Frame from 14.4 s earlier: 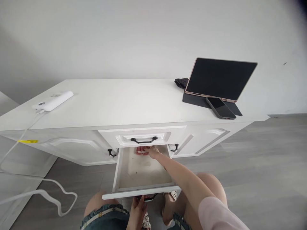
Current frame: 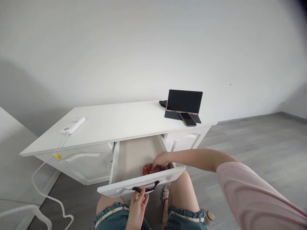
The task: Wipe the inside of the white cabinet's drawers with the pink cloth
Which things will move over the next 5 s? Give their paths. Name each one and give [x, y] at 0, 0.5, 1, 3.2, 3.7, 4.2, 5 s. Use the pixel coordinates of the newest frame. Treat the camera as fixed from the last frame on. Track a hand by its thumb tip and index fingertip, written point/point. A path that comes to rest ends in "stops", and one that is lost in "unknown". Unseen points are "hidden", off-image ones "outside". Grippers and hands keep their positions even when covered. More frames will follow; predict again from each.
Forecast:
pink cloth: [151, 169] [143, 159] [135, 150] [122, 175] [119, 177] [130, 188] [168, 180]

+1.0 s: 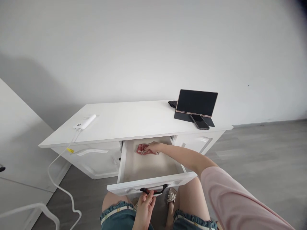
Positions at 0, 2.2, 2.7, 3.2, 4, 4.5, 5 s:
pink cloth: [143, 149] [129, 174] [129, 177] [139, 189] [177, 184] hidden hidden
right hand: [150, 153]/[146, 151] [140, 168]/[133, 173] [140, 175]/[129, 174] [142, 202]/[137, 195] [186, 195]/[179, 187] unknown

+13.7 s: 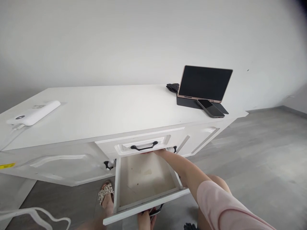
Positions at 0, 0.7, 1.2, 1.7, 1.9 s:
pink cloth: hidden [150, 167] [139, 189] outside [153, 220]
left hand: [139, 197]/[136, 189] [122, 192]/[121, 185] [150, 210]/[146, 205] [149, 213]/[147, 215] [149, 210]/[146, 212]

